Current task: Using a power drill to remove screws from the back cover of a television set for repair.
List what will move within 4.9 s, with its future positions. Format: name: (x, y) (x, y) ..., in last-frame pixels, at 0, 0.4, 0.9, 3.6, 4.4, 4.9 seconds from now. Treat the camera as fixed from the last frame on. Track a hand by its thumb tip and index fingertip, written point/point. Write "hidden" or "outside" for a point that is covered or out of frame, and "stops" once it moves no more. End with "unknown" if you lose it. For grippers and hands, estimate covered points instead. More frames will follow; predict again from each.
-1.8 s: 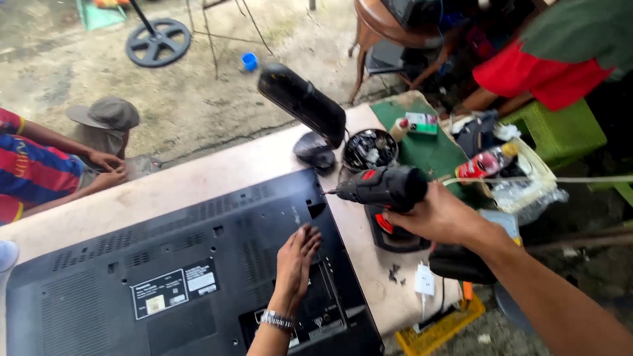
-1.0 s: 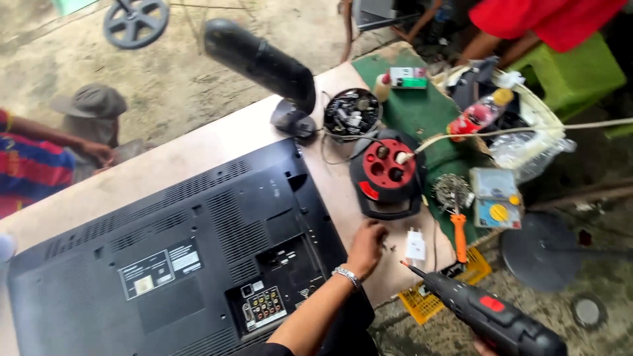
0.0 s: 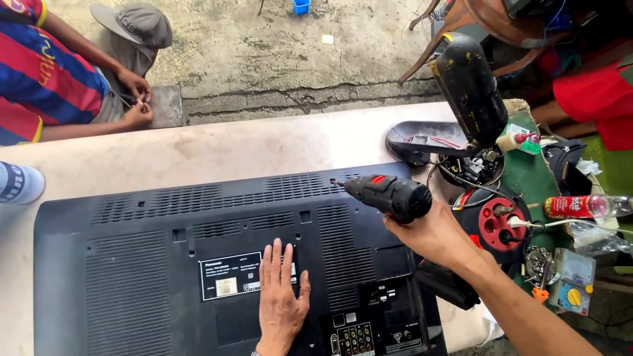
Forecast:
black and red cordless drill: (390, 196) (369, 182) (366, 180) hidden hidden (530, 309)
left hand: (305, 273)/(290, 247) (306, 277)/(294, 249) (331, 213)/(321, 189) (441, 252)/(438, 252) (455, 289)/(447, 254) (442, 317)/(454, 292)
right hand: (388, 219)/(392, 214) (376, 209)/(383, 207) (355, 202)/(377, 211) unknown

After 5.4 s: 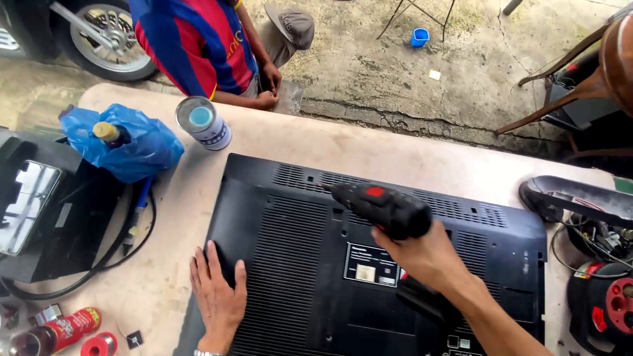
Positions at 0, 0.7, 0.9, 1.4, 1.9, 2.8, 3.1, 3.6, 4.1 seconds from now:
black and red cordless drill: (386, 208) (349, 196) (332, 183) (332, 171) (338, 172) (333, 153) (242, 158) (219, 166) (195, 168)
left hand: (240, 264)/(209, 243) (236, 261)/(206, 241) (236, 263)/(204, 242) (294, 203)/(284, 180) (316, 187)/(314, 178) (309, 179)/(312, 173) (249, 208)/(250, 212) (192, 271)/(191, 267) (178, 261)/(179, 256)
right hand: (377, 233)/(381, 223) (340, 222)/(342, 210) (333, 205)/(341, 210) (322, 197)/(346, 194) (329, 197)/(351, 193) (318, 189)/(337, 218) (238, 190)/(251, 197) (220, 193)/(231, 197) (204, 190)/(211, 193)

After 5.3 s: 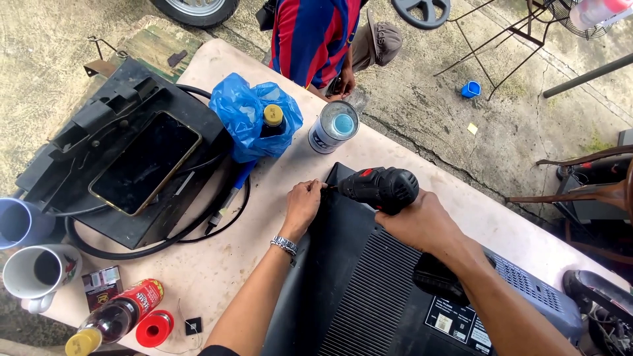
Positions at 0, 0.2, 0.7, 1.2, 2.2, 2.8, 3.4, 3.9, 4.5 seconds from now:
black and red cordless drill: (379, 188) (378, 188) (384, 194) (360, 255) (329, 283) (327, 287) (329, 289) (334, 293) (314, 351)
left hand: (318, 181)/(327, 186) (320, 180)/(329, 186) (313, 176)/(324, 182) (285, 229)/(290, 228) (277, 271)/(282, 262) (281, 269)/(289, 259) (280, 268)/(289, 261) (275, 269)/(290, 266) (203, 323)/(217, 313)
right hand: (376, 220)/(387, 218) (375, 215)/(386, 219) (379, 227)/(389, 231) (356, 282)/(367, 283) (337, 313)/(338, 309) (339, 318)/(348, 319) (340, 323)/(348, 322) (341, 326)/(351, 328) outside

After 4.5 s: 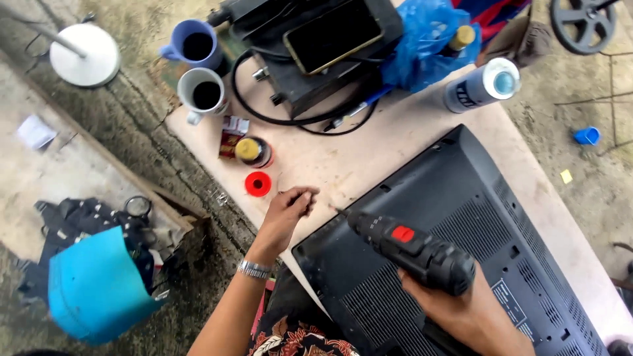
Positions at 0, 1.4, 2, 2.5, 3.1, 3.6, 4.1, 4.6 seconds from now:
black and red cordless drill: (413, 249) (329, 287) (330, 291) (332, 293) (363, 343) outside outside outside
left hand: (309, 194)/(319, 194) (290, 254)/(298, 247) (291, 248)/(299, 246) (297, 247)/(301, 251) (301, 244)/(306, 244) (301, 286)/(303, 282) (316, 299)/(308, 286) (316, 301)/(315, 296)
right hand: (402, 276)/(401, 268) (342, 315)/(360, 321) (339, 319)/(356, 312) (334, 323)/(353, 327) outside outside outside outside

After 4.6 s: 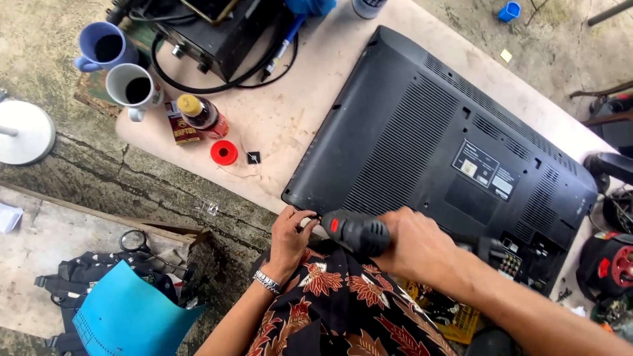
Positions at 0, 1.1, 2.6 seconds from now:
black and red cordless drill: (356, 232) (387, 232) outside
left hand: (316, 220)/(313, 216) (309, 229)/(302, 219) (436, 303)/(436, 305)
right hand: (380, 264)/(378, 256) (406, 238)/(408, 239) outside

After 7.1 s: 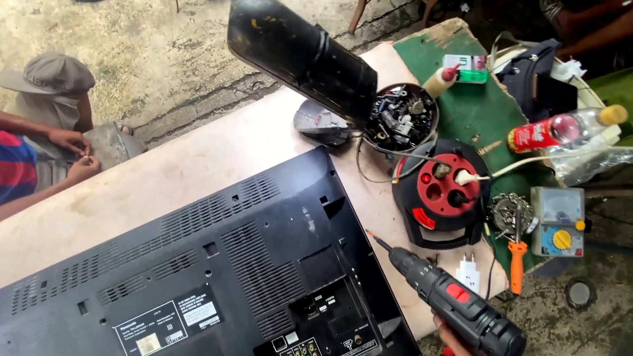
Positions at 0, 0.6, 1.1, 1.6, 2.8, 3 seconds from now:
black and red cordless drill: hidden hidden (509, 304) (534, 334) (492, 317) (486, 313)

